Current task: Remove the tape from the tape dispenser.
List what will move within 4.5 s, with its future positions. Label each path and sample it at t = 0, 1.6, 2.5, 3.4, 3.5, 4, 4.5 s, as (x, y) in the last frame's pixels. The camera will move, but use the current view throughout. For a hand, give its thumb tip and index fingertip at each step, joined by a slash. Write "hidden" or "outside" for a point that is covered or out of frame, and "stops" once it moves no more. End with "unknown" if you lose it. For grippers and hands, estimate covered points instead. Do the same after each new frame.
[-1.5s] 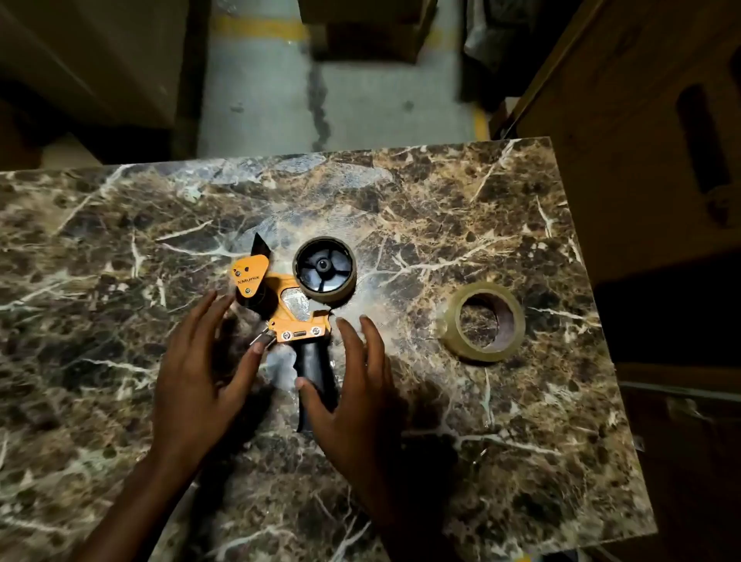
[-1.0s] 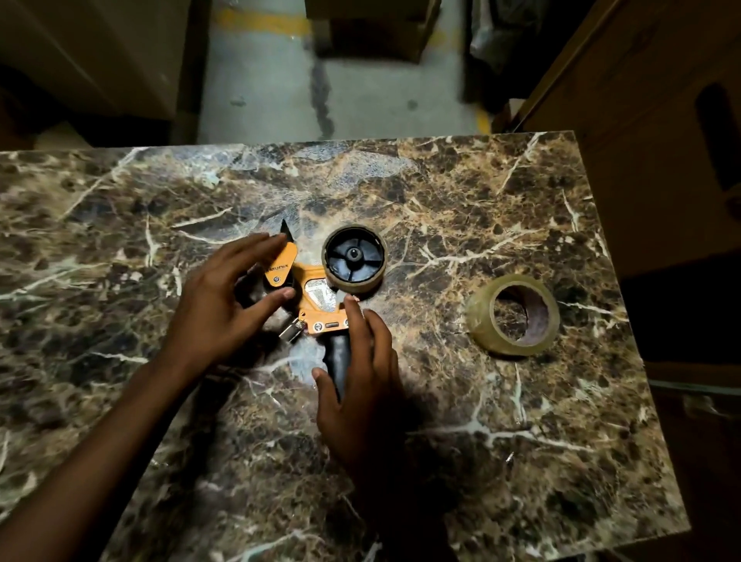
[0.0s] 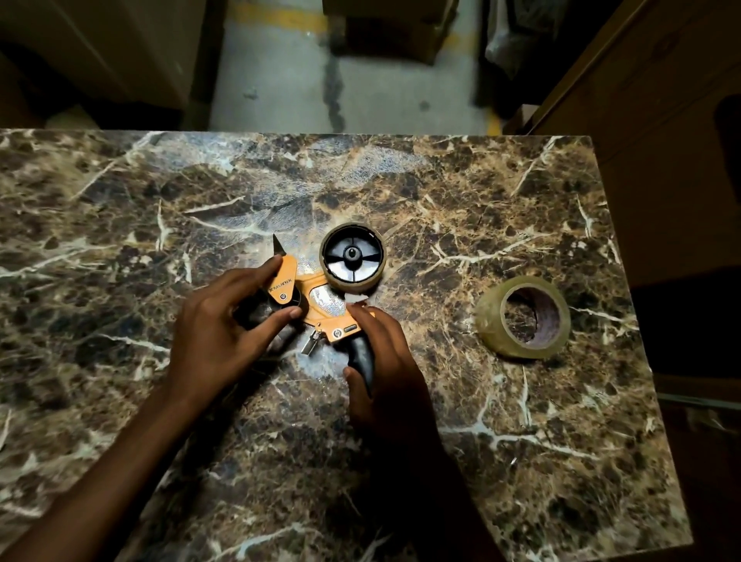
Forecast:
orange and black tape dispenser: (328, 306) (341, 340) (347, 344) (345, 343) (345, 344) stops
nearly empty cardboard tape core: (352, 257) (365, 289) (368, 293) (362, 295) (361, 295) stops
left hand: (296, 311)/(275, 257) (309, 353)/(289, 289) (343, 283)/(325, 230) (363, 291)/(357, 283) (360, 292)/(356, 284) (351, 292)/(345, 284) (350, 293)/(343, 284)
right hand: (356, 372)/(354, 305) (362, 393)/(369, 339) (391, 293)/(407, 271) (370, 299)/(379, 289) (368, 302)/(379, 295) (358, 294)/(369, 294) (359, 294)/(374, 296)

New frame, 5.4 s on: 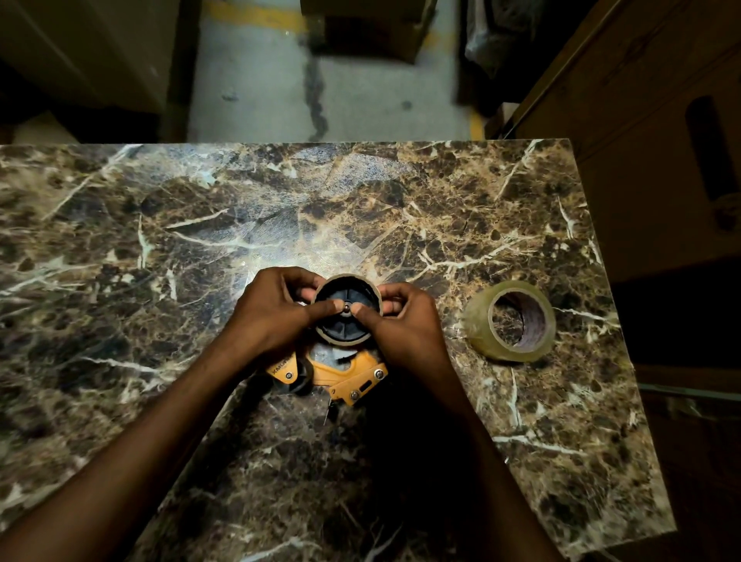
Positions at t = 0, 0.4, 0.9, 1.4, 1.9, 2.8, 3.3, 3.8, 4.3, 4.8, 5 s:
orange and black tape dispenser: (336, 362) (336, 361) (334, 363) (334, 369) (333, 373) (327, 388) (322, 393) (326, 401) (330, 396) stops
nearly empty cardboard tape core: (346, 309) (345, 309) (343, 309) (343, 316) (342, 319) (342, 330) (337, 333) (334, 330) (363, 320) (400, 281) (413, 245)
left hand: (347, 306)/(329, 294) (336, 304)/(326, 293) (333, 304)/(328, 295) (333, 307)/(328, 293) (334, 310)/(327, 293) (338, 323)/(337, 309) (339, 323)/(341, 305) (318, 332)/(326, 312) (308, 334)/(310, 308) (298, 336)/(299, 317) (291, 339)/(293, 317)
right hand: (353, 305)/(372, 295) (352, 306)/(370, 292) (352, 312)/(363, 284) (347, 317)/(357, 290) (342, 318)/(351, 285) (327, 364)/(348, 303) (315, 374)/(348, 304) (306, 368)/(345, 301) (333, 348)/(386, 288) (369, 297)/(433, 259) (382, 255)/(450, 227)

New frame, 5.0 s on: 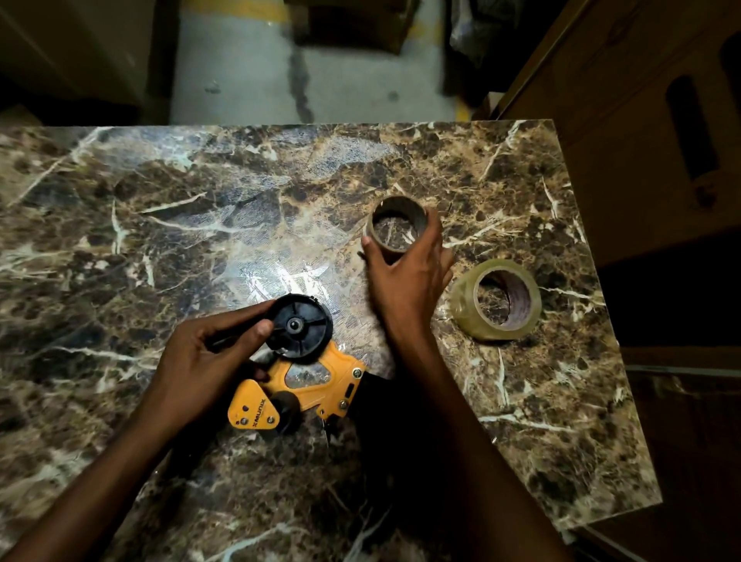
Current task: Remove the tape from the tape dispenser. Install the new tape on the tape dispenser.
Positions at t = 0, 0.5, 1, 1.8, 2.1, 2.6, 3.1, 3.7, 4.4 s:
orange and black tape dispenser: (308, 375) (309, 376) (310, 377) (320, 379) (332, 378) (336, 370) (333, 370) (316, 376) (322, 371)
nearly empty cardboard tape core: (397, 226) (403, 211) stops
full roll of clear packing tape: (497, 300) (497, 300) (497, 300) (502, 301) (503, 301) (481, 303) (441, 308) (322, 314) (340, 310)
left hand: (271, 320)/(273, 298) (268, 334)/(277, 305) (259, 342)/(269, 311) (274, 322)/(278, 305) (266, 316)/(277, 297) (301, 298)/(305, 284) (285, 308)/(290, 283) (267, 296)/(286, 282) (299, 296)/(306, 274)
right hand: (365, 236)/(433, 206) (371, 232)/(447, 199) (383, 345)/(386, 320) (482, 337)/(541, 274) (467, 339)/(528, 260) (449, 337)/(497, 265) (411, 347)/(453, 268) (304, 376)/(324, 268) (321, 366)/(355, 248)

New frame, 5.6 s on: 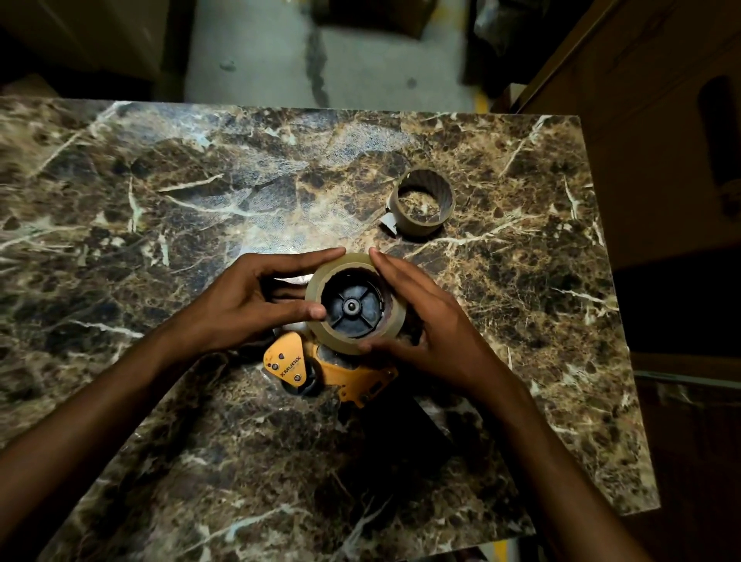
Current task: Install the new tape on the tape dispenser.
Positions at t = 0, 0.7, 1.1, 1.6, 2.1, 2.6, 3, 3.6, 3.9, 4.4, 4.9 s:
orange and black tape dispenser: (338, 362) (336, 361) (337, 360) (333, 364) (340, 365) (353, 367) (343, 363) (343, 365) (343, 365) (345, 366) (329, 368)
left hand: (318, 311)/(336, 247) (320, 317)/(338, 253) (317, 308)/(335, 249) (311, 310)/(332, 252) (314, 317)/(335, 266) (337, 322)/(364, 260) (326, 330)/(349, 268) (323, 321)/(338, 274) (330, 323)/(341, 270) (335, 321)/(331, 271) (336, 312)/(345, 272)
right hand: (360, 342)/(373, 250) (366, 342)/(379, 254) (361, 338)/(374, 250) (357, 341)/(367, 254) (357, 342)/(360, 256) (378, 328)/(391, 256) (357, 340)/(370, 262) (372, 332)/(365, 264) (373, 317)/(369, 266) (384, 309)/(383, 269) (391, 322)/(402, 293)

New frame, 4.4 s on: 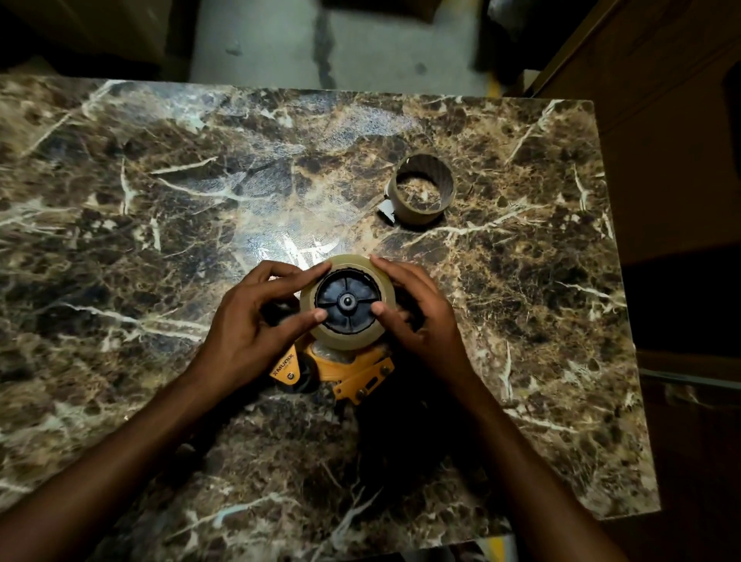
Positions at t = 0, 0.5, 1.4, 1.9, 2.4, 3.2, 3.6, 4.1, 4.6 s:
orange and black tape dispenser: (336, 357) (319, 358) (318, 356) (296, 345) (295, 344) (290, 344) (288, 345) (285, 344) (268, 344)
full roll of clear packing tape: (347, 301) (350, 306) (346, 305) (337, 303) (336, 303) (335, 306) (324, 306) (323, 303) (302, 295)
left hand: (325, 310)/(323, 259) (327, 301)/(338, 260) (302, 353)/(301, 313) (282, 314)/(284, 301) (295, 352)/(294, 329) (260, 352)/(256, 339) (254, 350)/(250, 345) (240, 348)/(238, 351) (222, 360)/(219, 366)
right hand: (377, 299)/(377, 258) (384, 312)/(396, 283) (363, 314)/(366, 273) (352, 312)/(351, 276) (353, 302)/(352, 275) (336, 314)/(345, 264) (274, 389)/(302, 288) (279, 387)/(315, 276) (268, 377)/(305, 274)

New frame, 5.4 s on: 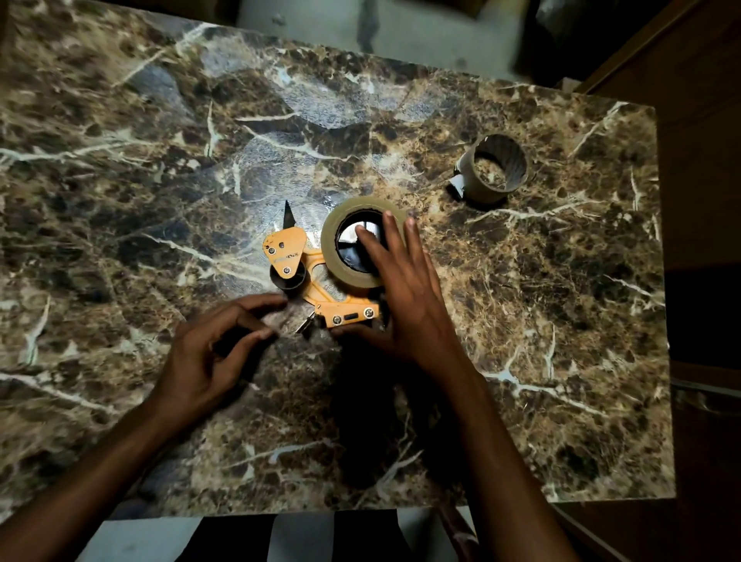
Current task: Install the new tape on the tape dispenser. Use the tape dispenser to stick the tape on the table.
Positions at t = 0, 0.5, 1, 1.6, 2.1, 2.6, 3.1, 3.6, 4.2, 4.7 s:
orange and black tape dispenser: (332, 286) (321, 279) (319, 277) stops
full roll of clear packing tape: (367, 241) (358, 231) (353, 228) (353, 227) (353, 227) (353, 229) (352, 223) (348, 227) stops
left hand: (269, 325)/(270, 335) (264, 323)/(266, 325) (258, 316)/(254, 325) (258, 316)/(254, 322) (257, 313)/(250, 324) (250, 309)/(247, 319) (250, 306)/(249, 310) (248, 307)/(245, 307) (258, 308)/(243, 293) (256, 295)/(254, 281)
right hand: (332, 321)/(368, 226) (323, 314)/(352, 216) (311, 318)/(337, 224) (284, 320)/(278, 229) (282, 315)/(279, 228) (279, 311)/(280, 231) (289, 285)/(281, 233) (322, 318)/(365, 257) (331, 319)/(366, 337) (315, 344)/(313, 339)

